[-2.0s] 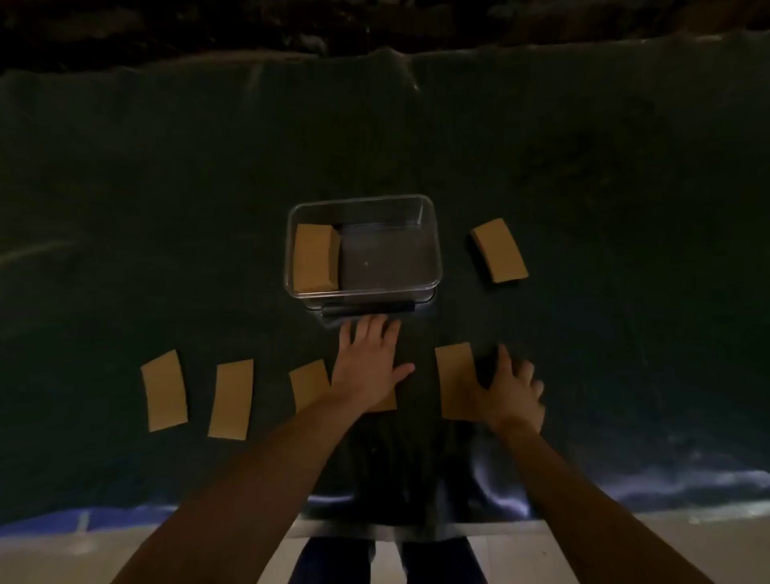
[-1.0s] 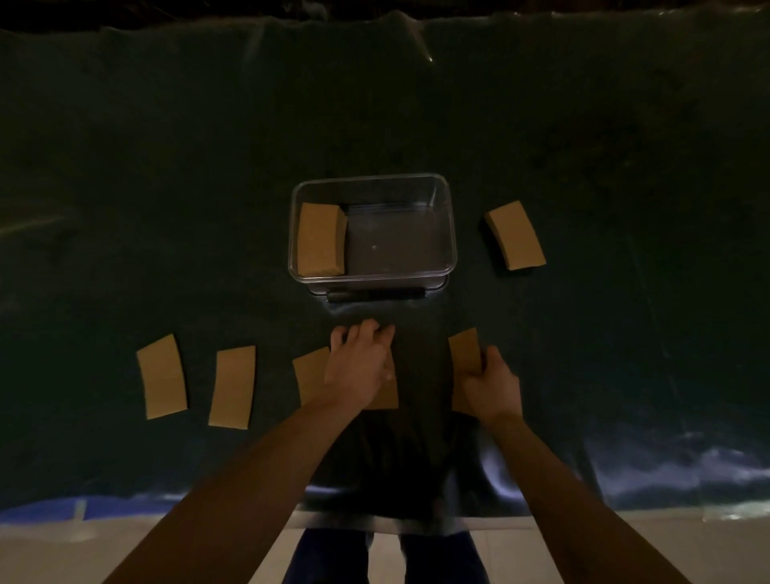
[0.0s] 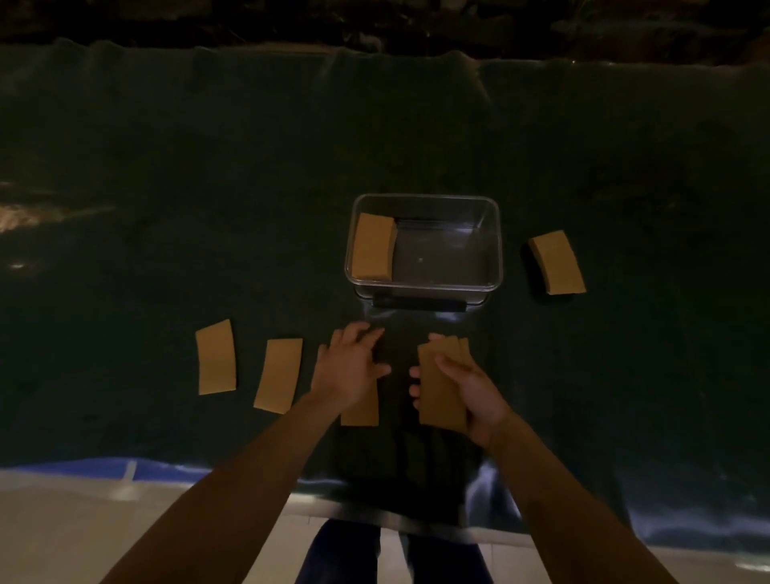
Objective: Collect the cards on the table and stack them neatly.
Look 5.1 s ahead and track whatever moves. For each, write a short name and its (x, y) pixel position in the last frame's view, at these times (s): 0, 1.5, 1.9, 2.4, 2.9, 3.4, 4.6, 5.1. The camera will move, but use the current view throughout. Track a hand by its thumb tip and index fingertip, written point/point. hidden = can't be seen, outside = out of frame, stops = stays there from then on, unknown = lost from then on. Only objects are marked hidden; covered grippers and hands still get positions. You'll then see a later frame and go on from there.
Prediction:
brown cardboard card: (452, 382) (434, 385) (433, 387) hidden hidden hidden hidden hidden
brown cardboard card: (440, 384) (425, 388) (425, 390) hidden hidden hidden hidden hidden
brown cardboard card: (359, 388) (309, 399) (307, 399) (378, 388) hidden hidden hidden hidden
brown cardboard card: (279, 374) (272, 394) (272, 400) (387, 371) hidden hidden hidden hidden
brown cardboard card: (217, 358) (217, 358) (217, 358) (217, 358) (217, 358) (217, 358) (212, 357) (248, 351)
left hand: (387, 365)/(382, 328) (302, 374)/(308, 354) (301, 371)/(305, 365) (367, 346)/(375, 331) (404, 376)/(414, 329) (374, 420)/(382, 307) (232, 375)/(207, 353) (234, 352)/(239, 344)
right hand: (436, 358)/(426, 340) (425, 360)/(419, 345) (419, 361)/(413, 345) (389, 337)/(362, 354) (400, 373)/(385, 382) (336, 352)/(323, 342) (268, 362)/(277, 354) (304, 350)/(311, 346)

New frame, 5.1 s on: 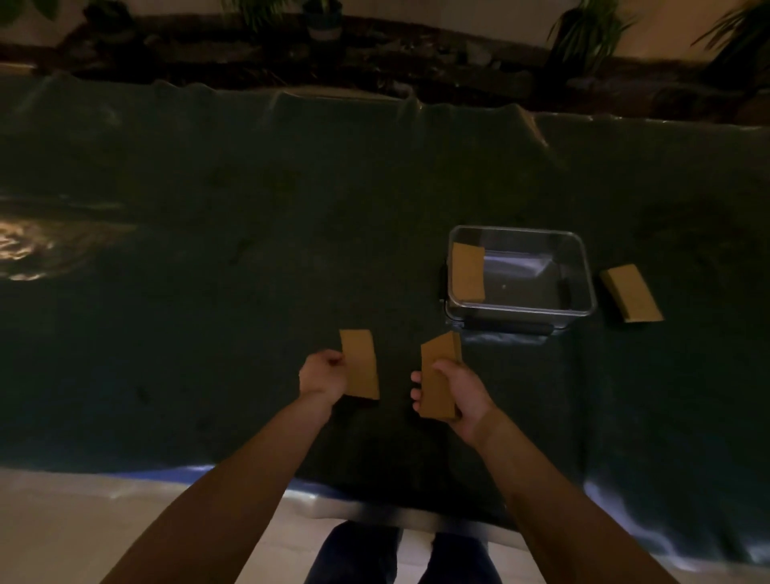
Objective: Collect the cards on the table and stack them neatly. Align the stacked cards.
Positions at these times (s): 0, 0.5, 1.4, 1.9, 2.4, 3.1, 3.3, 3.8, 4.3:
brown cardboard card: (360, 364) (542, 374) hidden hidden hidden hidden hidden hidden hidden
stack of brown cardboard cards: (632, 294) (632, 294) (632, 294) (632, 294) (632, 294) (632, 294) (632, 294) (627, 294) (613, 299)
left hand: (350, 364)/(351, 357) (520, 367)/(524, 371) (697, 326)/(665, 307) (685, 298)/(658, 272) (699, 280)/(665, 255) (697, 292)/(694, 284) (669, 297)/(666, 288) (640, 286)/(633, 281) (628, 287)/(612, 284)
right hand: (431, 363)/(429, 360) (542, 353)/(534, 349) (629, 338)/(649, 313) (608, 314)/(620, 292) (642, 290)/(650, 274) (707, 286)/(698, 278) (689, 292)/(679, 291) (677, 281)/(667, 274) (653, 285)/(647, 282)

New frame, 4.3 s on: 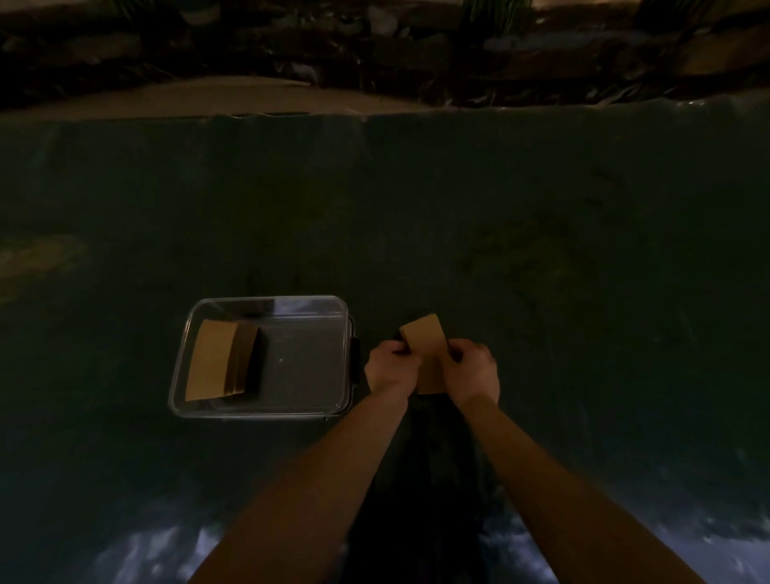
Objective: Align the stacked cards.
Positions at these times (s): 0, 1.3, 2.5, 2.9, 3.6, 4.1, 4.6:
stack of brown cardboard cards: (427, 354) (421, 393) (225, 510) (252, 509) (253, 501) (247, 507) (248, 505)
left hand: (417, 352)/(408, 345) (404, 407)/(403, 401) (162, 511)/(172, 509) (191, 502)/(200, 498) (156, 516)/(168, 480) (164, 526)/(164, 487) (172, 520)/(172, 482)
right hand: (443, 350)/(447, 340) (417, 405)/(426, 399) (185, 571)/(184, 510) (219, 555)/(232, 500) (224, 548)/(247, 501) stops

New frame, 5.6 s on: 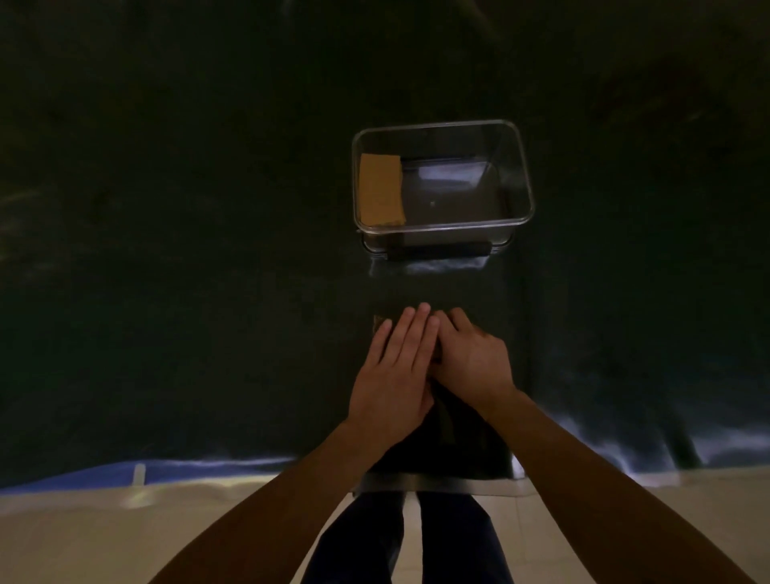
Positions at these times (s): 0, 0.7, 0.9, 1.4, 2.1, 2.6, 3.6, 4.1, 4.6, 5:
stack of brown cardboard cards: (419, 341) (417, 336) (418, 337) (420, 341) (416, 337) (416, 346) (411, 333) (429, 341) (436, 342) (399, 337)
left hand: (430, 378)/(429, 312) (393, 364)/(371, 290) (389, 366)/(377, 318) (397, 361)/(388, 325) (391, 359)/(383, 321) (390, 364)/(381, 328) (409, 362)/(407, 315) (437, 367)/(433, 301) (451, 362)/(437, 294) (394, 328)/(385, 316)
right hand: (421, 352)/(430, 321) (430, 359)/(449, 329) (431, 359)/(449, 329) (437, 365)/(449, 333) (435, 360)/(444, 321) (433, 365)/(443, 328) (413, 369)/(420, 315) (406, 350)/(419, 323) (403, 349)/(415, 319) (405, 343)/(408, 314)

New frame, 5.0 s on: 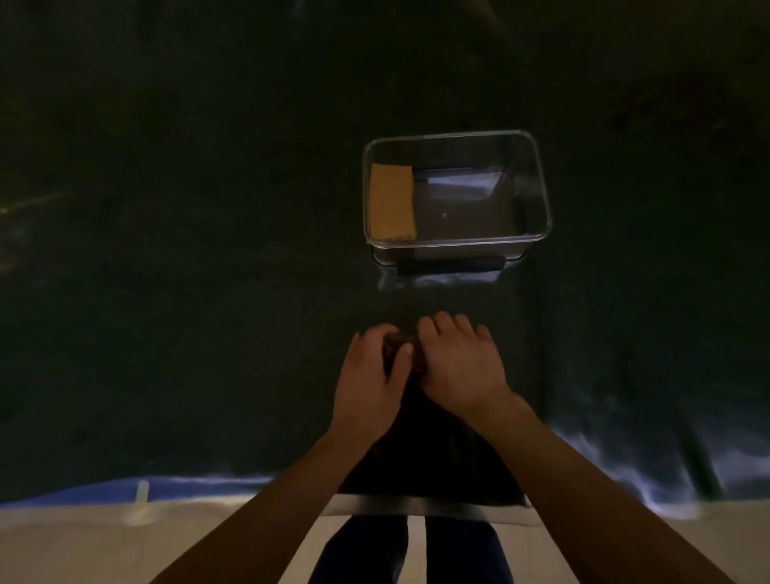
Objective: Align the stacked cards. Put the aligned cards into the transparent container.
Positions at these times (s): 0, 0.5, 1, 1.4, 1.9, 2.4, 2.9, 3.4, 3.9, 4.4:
stack of brown cardboard cards: (409, 354) (419, 359) (412, 354) (455, 274) (555, 124) (517, 130) (493, 195) (501, 209) (501, 210) (506, 202)
left hand: (404, 346)/(395, 332) (426, 381)/(413, 333) (416, 388)/(393, 324) (433, 270)/(435, 250) (544, 99)/(530, 86) (515, 101)/(503, 107) (490, 173)/(473, 192) (498, 201)/(481, 206) (497, 206)/(486, 215) (493, 184)/(487, 204)
right hand: (415, 361)/(419, 330) (411, 366)/(416, 333) (408, 367)/(414, 341) (434, 265)/(442, 236) (545, 87)/(537, 82) (513, 91)/(511, 109) (526, 147)/(513, 148) (524, 150)/(510, 149) (527, 148)/(514, 145) (545, 142)/(545, 146)

